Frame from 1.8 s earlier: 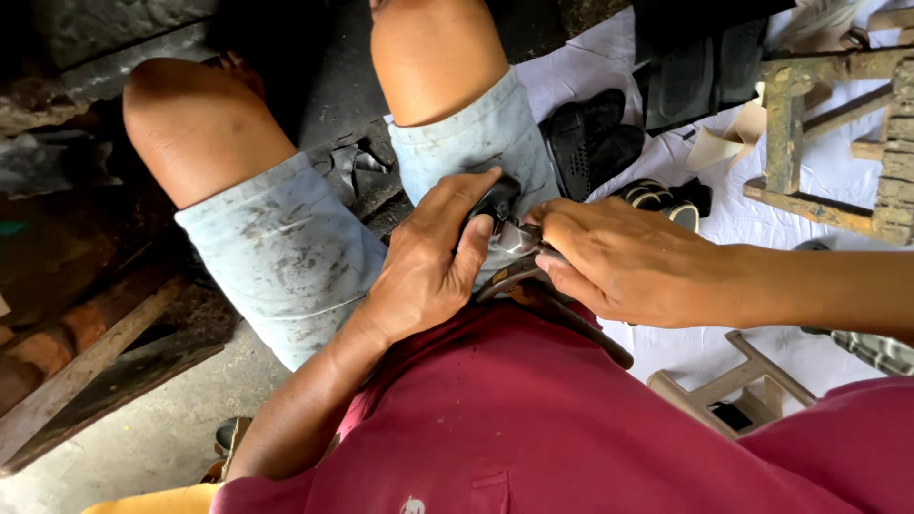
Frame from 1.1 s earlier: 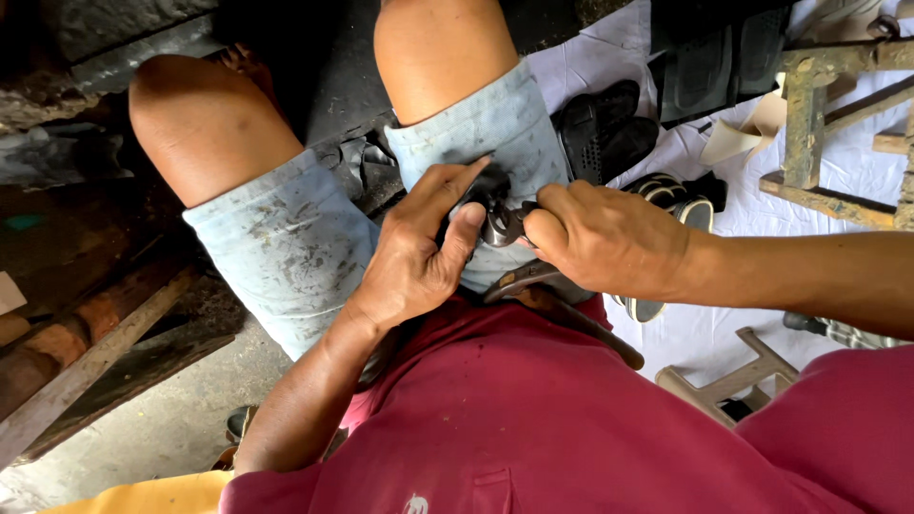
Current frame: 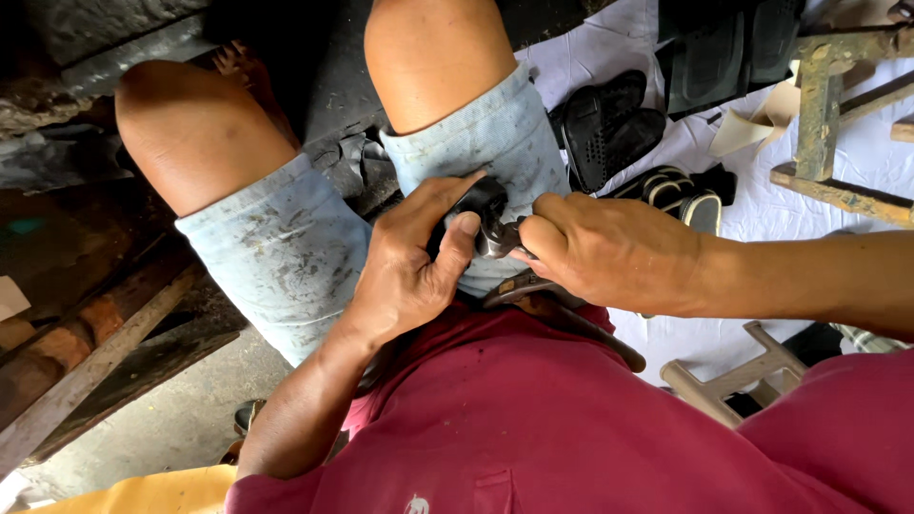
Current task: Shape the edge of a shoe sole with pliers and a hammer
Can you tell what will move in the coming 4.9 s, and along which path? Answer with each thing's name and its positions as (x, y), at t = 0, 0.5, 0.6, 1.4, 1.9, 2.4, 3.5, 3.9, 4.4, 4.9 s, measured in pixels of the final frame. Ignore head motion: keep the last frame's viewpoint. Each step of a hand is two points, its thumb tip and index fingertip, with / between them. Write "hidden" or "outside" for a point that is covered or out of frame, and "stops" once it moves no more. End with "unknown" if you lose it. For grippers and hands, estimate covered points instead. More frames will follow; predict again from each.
black perforated shoe sole: (471, 211) (472, 227) (471, 225) (420, 263) (385, 237) (413, 242) (437, 250) (428, 244) (442, 253) (438, 235)
metal pliers: (517, 240) (529, 234) (533, 228) (482, 282) (496, 13) hidden hidden hidden hidden hidden
wooden-handled hammer: (540, 303) (540, 303) (540, 303) (540, 303) (540, 303) (540, 303) (541, 184) (594, 208) (552, 178) (586, 195)
left hand: (469, 220)/(484, 178) (468, 216)/(493, 194) (468, 216)/(493, 193) (431, 272)/(442, 202) (401, 250)/(405, 185) (429, 248)/(432, 187) (454, 208)/(414, 230) (446, 208)/(421, 230) (447, 218)/(433, 236) (452, 205)/(438, 230)
right hand: (519, 258)/(557, 245) (535, 264)/(572, 259) (539, 259)/(571, 258) (497, 290)/(499, 270) (496, 39)/(511, 67) (505, 62)/(522, 27) (545, 210)/(574, 179) (547, 224)/(566, 184) (548, 216)/(579, 188) (556, 232)/(585, 188)

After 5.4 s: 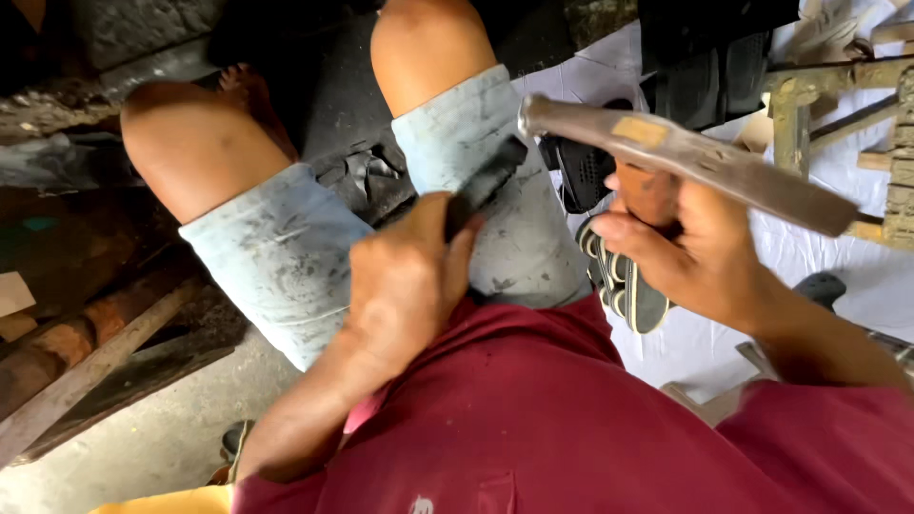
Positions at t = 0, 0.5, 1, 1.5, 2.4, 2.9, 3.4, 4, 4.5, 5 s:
black perforated shoe sole: (468, 203) (426, 223) (427, 226) (432, 224) (307, 219) (321, 225) (342, 213) (348, 230) (272, 213) (285, 196)
wooden-handled hammer: (647, 168) (672, 147) (550, 174) (578, 187) (420, 233) (384, 243) (439, 227) (421, 264) (370, 145) (312, 222)
left hand: (481, 230)/(452, 225) (436, 190)/(403, 179) (430, 189)/(423, 205) (426, 243)/(410, 204) (318, 275)/(288, 257) (283, 268)/(275, 261) (321, 272)/(295, 244) (317, 294)/(289, 273) (266, 265)/(240, 262) (258, 263)/(244, 258)
right hand: (614, 237)/(617, 177) (615, 203)/(628, 175) (548, 210)/(563, 186) (515, 265)/(548, 233) (387, 296)/(400, 265) (339, 299)/(355, 276) (421, 308)/(423, 281) (415, 299)/(394, 264) (339, 241)/(350, 215) (296, 261)/(330, 240)

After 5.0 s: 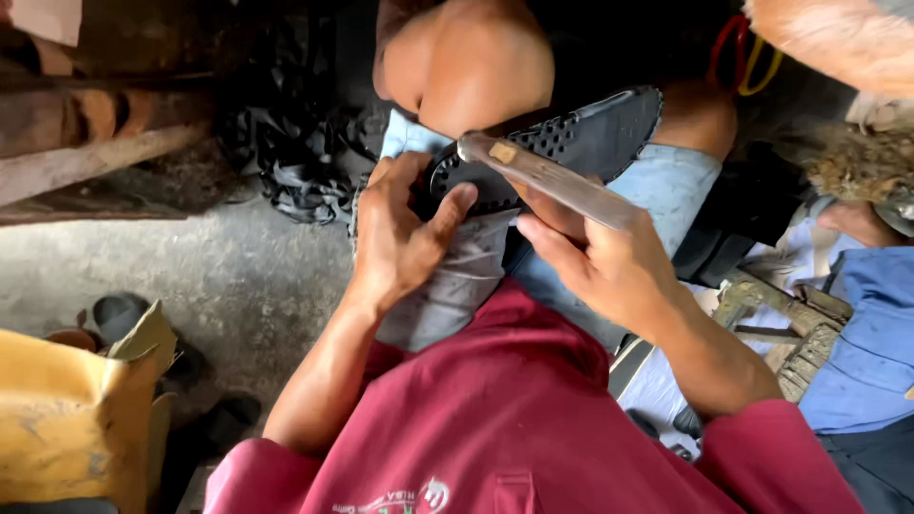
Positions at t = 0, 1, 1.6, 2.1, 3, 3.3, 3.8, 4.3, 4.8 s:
black perforated shoe sole: (543, 151) (505, 204) (590, 197) (568, 195) (492, 184) (494, 179) (496, 178) (496, 175) (465, 219)
wooden-handled hammer: (540, 186) (600, 250) (602, 267) (631, 251) (598, 249) (599, 211) (538, 214) (582, 196) (545, 207)
left hand: (470, 187)/(443, 170) (474, 259)/(447, 215) (519, 242)/(511, 214) (518, 250)/(495, 225) (449, 210)/(426, 203) (442, 207)/(419, 201) (439, 205)/(419, 204) (444, 205)/(421, 199) (422, 256)/(399, 256)
right hand: (518, 211)/(553, 212) (574, 279)/(578, 274) (587, 290)/(615, 268) (600, 288)/(618, 259) (535, 255)/(545, 228) (529, 230)/(545, 227) (526, 247)/(551, 233) (553, 227)/(548, 233) (524, 234)/(532, 221)

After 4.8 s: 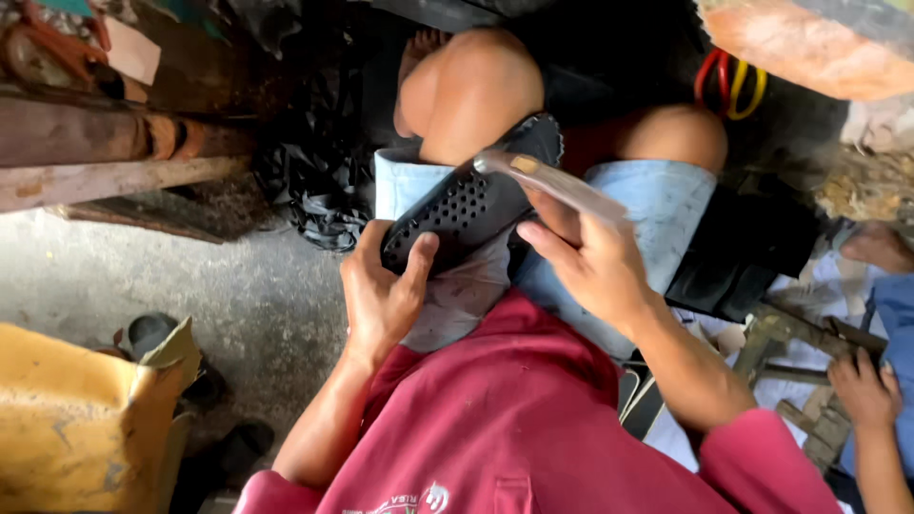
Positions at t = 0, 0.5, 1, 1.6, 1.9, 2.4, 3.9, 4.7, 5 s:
black perforated shoe sole: (471, 200) (538, 225) (523, 243) (479, 215) (480, 213) (481, 209) (473, 252) (461, 243) (463, 235)
wooden-handled hammer: (546, 188) (707, 147) (623, 130) (530, 193) (524, 197) (618, 219) (580, 174) (576, 180) (551, 183)
left hand: (432, 232)/(411, 235) (484, 298)/(463, 276) (517, 302)/(488, 268) (469, 217)/(434, 202) (473, 221)/(438, 203) (473, 219)/(439, 203) (477, 241)/(457, 207) (470, 197)/(439, 201) (459, 194)/(436, 211)
right hand: (526, 214)/(534, 202) (645, 167)/(636, 157) (566, 175)/(557, 181) (517, 218)/(525, 196) (534, 224)/(535, 197) (516, 210)/(536, 195) (551, 204)/(546, 188) (547, 202)/(559, 220) (544, 212)/(549, 201)

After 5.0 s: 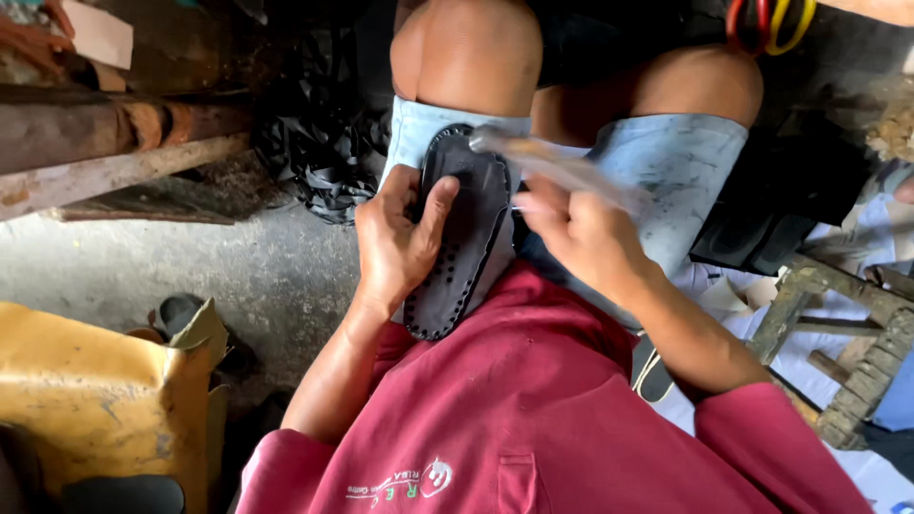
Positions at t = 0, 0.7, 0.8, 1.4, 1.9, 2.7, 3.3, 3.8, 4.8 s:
black perforated shoe sole: (457, 231) (452, 232) (448, 239) (416, 210) (451, 213) (439, 214) (434, 193) (437, 195) (435, 153)
wooden-handled hammer: (548, 168) (574, 175) (549, 176) (480, 181) (526, 158) (528, 159) (571, 181) (521, 175) (591, 173)
left hand: (449, 189)/(428, 207) (423, 184)/(415, 205) (425, 184)/(416, 204) (427, 158)/(405, 171) (437, 189)/(395, 132) (430, 176)/(375, 123) (412, 163)/(354, 122) (415, 166)/(363, 127) (406, 114)/(366, 77)
right hand: (542, 202)/(548, 188) (549, 207)/(553, 191) (531, 201)/(541, 170) (491, 215)/(512, 188) (525, 208)/(525, 167) (494, 184)/(519, 153) (535, 213)/(547, 193) (513, 213)/(526, 192) (549, 221)/(558, 214)

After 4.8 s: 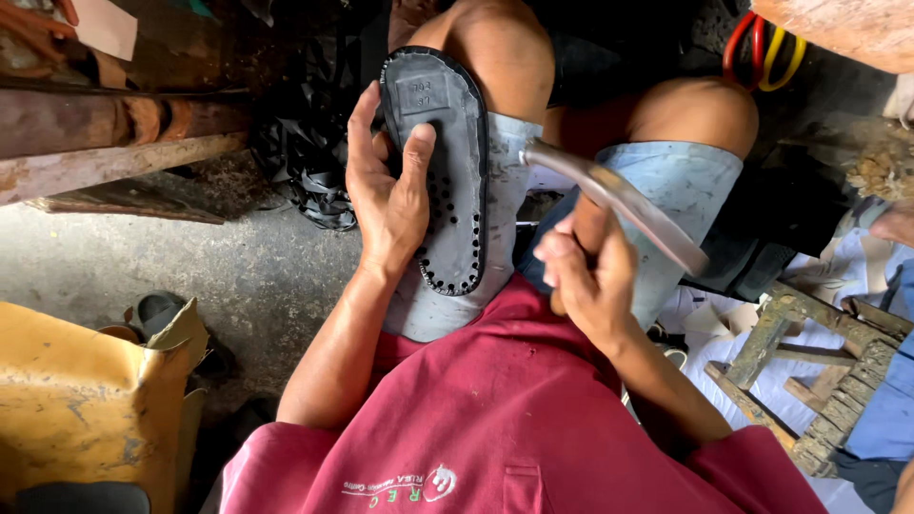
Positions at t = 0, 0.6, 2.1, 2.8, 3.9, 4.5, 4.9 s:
black perforated shoe sole: (443, 171) (589, 221) (500, 179) (536, 179) (609, 184) (596, 219) (593, 230)
wooden-handled hammer: (597, 203) (780, 191) (520, 218) (619, 233) (649, 238) (747, 243) (683, 217)
left hand: (418, 131)/(379, 90) (523, 263)/(514, 223) (453, 209)/(440, 221) (503, 227)/(482, 229) (548, 235)/(523, 234) (568, 243)/(543, 246) (562, 245)/(540, 245)
right hand: (553, 248)/(562, 240) (655, 228)/(719, 197) (524, 223)/(539, 206) (578, 255)/(581, 218) (634, 262)/(660, 236) (717, 268)/(743, 248) (679, 237)/(712, 239)

